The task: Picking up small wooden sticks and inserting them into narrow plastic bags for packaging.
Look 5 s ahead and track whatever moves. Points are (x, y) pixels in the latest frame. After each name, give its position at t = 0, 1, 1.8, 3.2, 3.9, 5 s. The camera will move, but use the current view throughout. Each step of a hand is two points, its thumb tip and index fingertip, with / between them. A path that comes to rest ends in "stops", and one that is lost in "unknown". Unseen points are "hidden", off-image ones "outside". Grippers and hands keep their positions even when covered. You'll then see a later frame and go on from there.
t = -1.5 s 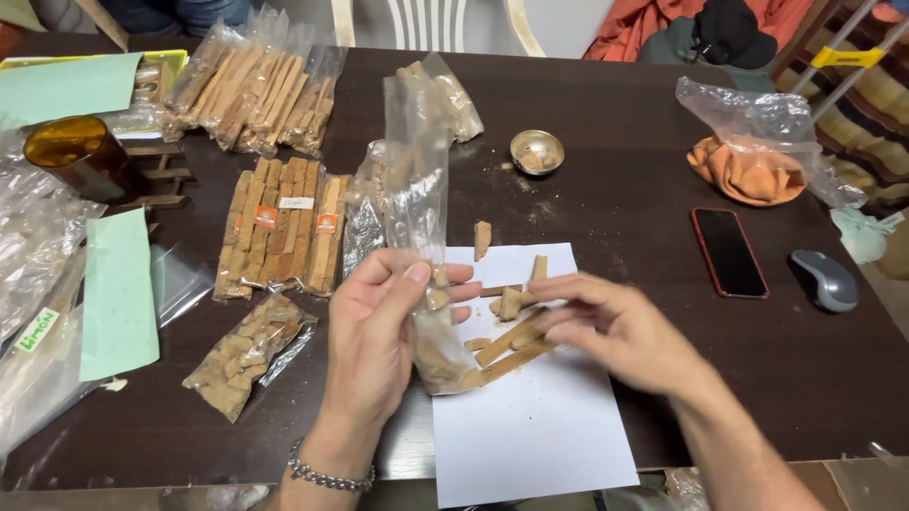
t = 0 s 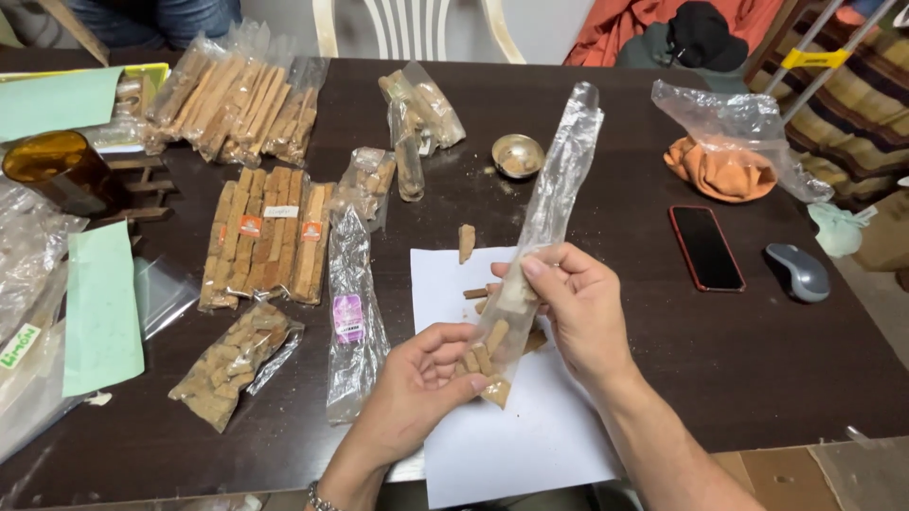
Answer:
narrow clear plastic bag of wood pieces: (535, 253) (527, 260) (503, 276) (520, 271) (513, 266) (523, 272)
small tan wood chunks: hidden hidden hidden (503, 328) hidden (510, 301)
left hand: (491, 386)/(485, 337) (476, 365)/(465, 349) (474, 359)/(468, 341) (486, 353)/(496, 365) (485, 353)/(487, 371) (495, 368)/(501, 388)
right hand: (524, 262)/(518, 272) (498, 337)/(492, 278) (487, 348)/(504, 338) (492, 355)/(489, 310) (488, 353)/(477, 307) (482, 330)/(474, 307)

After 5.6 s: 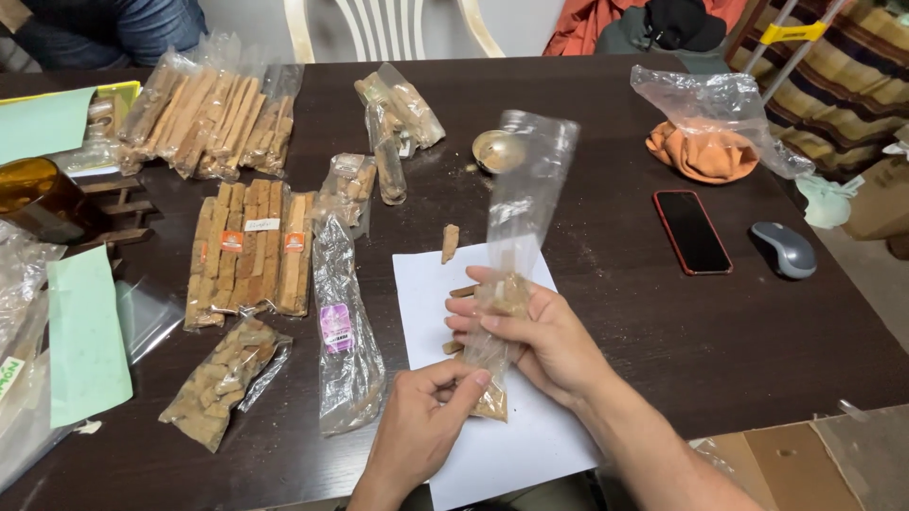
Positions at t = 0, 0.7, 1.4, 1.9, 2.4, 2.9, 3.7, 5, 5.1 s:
narrow clear plastic bag of wood pieces: (507, 273) (513, 287) (497, 277) (514, 301) (507, 307) (514, 325) (491, 331) (452, 346) (451, 347)
small tan wood chunks: (504, 295) (500, 305) (492, 291) (500, 308) (507, 297) (512, 311) (505, 301) (483, 305) (483, 305)
left hand: (484, 375)/(495, 391) (501, 362)/(499, 366) (484, 360)/(492, 363) (488, 376)/(495, 383) (495, 387)/(497, 399) (492, 400)/(493, 412) (464, 423)/(461, 430) (477, 335)/(461, 359) (474, 333)/(464, 360)
right hand: (483, 321)/(467, 278) (474, 337)/(458, 278) (483, 322)/(471, 282) (490, 338)/(477, 280) (492, 331)/(488, 271) (497, 334)/(488, 269) (479, 329)/(469, 281) (541, 267)/(537, 251) (539, 272)/(534, 262)

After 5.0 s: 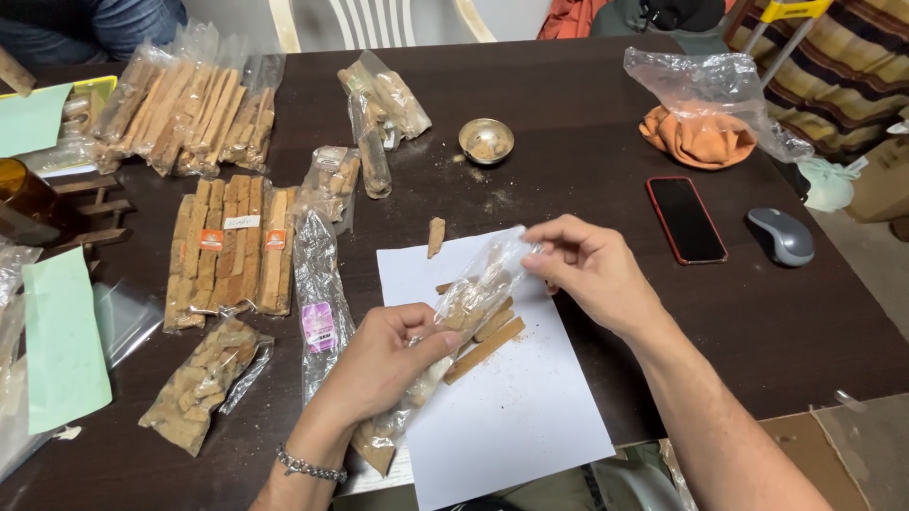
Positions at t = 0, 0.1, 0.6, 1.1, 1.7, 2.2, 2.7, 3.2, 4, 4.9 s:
narrow clear plastic bag of wood pieces: (433, 345) (433, 345) (424, 349) (423, 350) (423, 348) (424, 350) (419, 350) (366, 346) (401, 239) (393, 250)
small tan wood chunks: (466, 302) (465, 301) (467, 301) (468, 310) (475, 311) (473, 305) (472, 311) (486, 293) (474, 296) (474, 296)
left hand: (460, 333)/(442, 358) (456, 331)/(446, 359) (452, 329)/(451, 357) (457, 348)/(454, 347) (465, 331)/(463, 347) (467, 329)/(460, 346) (467, 329)/(453, 362) (403, 324)/(412, 330) (418, 233)/(419, 204) (445, 310)/(440, 276)
right hand: (525, 261)/(521, 245) (522, 267)/(518, 257) (525, 270)/(525, 267) (499, 309)/(493, 319) (497, 324)/(488, 310) (492, 322)/(496, 321) (489, 341)/(475, 331) (520, 294)/(507, 306) (451, 387)/(438, 333) (464, 389)/(450, 337)

